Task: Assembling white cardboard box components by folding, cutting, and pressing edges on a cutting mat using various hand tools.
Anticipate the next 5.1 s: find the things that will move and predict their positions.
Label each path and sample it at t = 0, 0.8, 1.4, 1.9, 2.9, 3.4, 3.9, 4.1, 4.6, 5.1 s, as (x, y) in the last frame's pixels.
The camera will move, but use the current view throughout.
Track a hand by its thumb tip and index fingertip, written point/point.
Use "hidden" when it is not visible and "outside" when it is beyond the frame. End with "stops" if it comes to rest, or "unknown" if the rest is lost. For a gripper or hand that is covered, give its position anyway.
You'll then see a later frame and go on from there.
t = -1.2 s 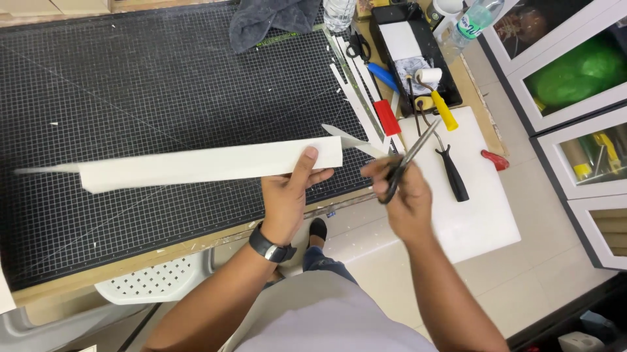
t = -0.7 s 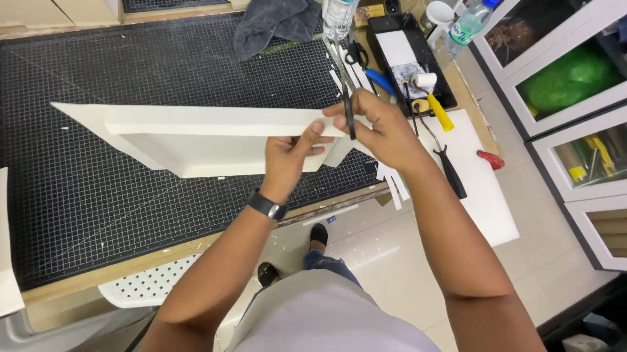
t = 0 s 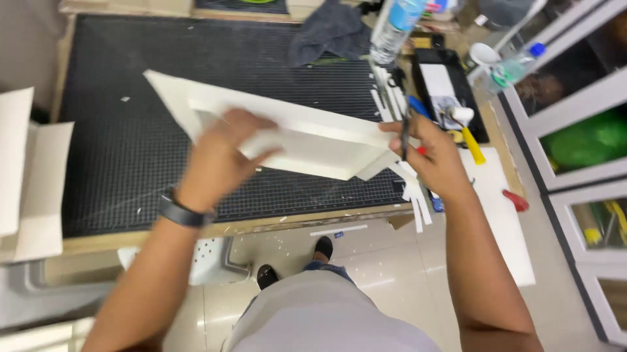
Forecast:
white cardboard box piece: (284, 132) (309, 159) (311, 160) (311, 157) (311, 158) (311, 149) (314, 150) (317, 146) (323, 141) (301, 153)
black-handled scissors: (405, 122) (291, 220) (265, 217) (264, 216) (304, 205) (307, 136) (309, 136) (308, 137) (315, 140) (346, 117)
left hand: (277, 149)/(276, 128) (240, 182)/(241, 169) (239, 191)/(243, 173) (238, 190)/(241, 174) (239, 187)/(242, 170) (224, 190)/(214, 186) (263, 159)/(253, 144) (263, 149)/(253, 138) (248, 163)/(232, 159) (231, 165)/(229, 152)
right hand: (387, 142)/(391, 132) (285, 244)/(285, 251) (264, 243)/(264, 251) (262, 243)/(266, 251) (289, 227)/(296, 224) (292, 161)/(306, 161) (294, 161)/(306, 162) (294, 163)/(306, 161) (302, 162)/(306, 150) (322, 149)/(328, 147)

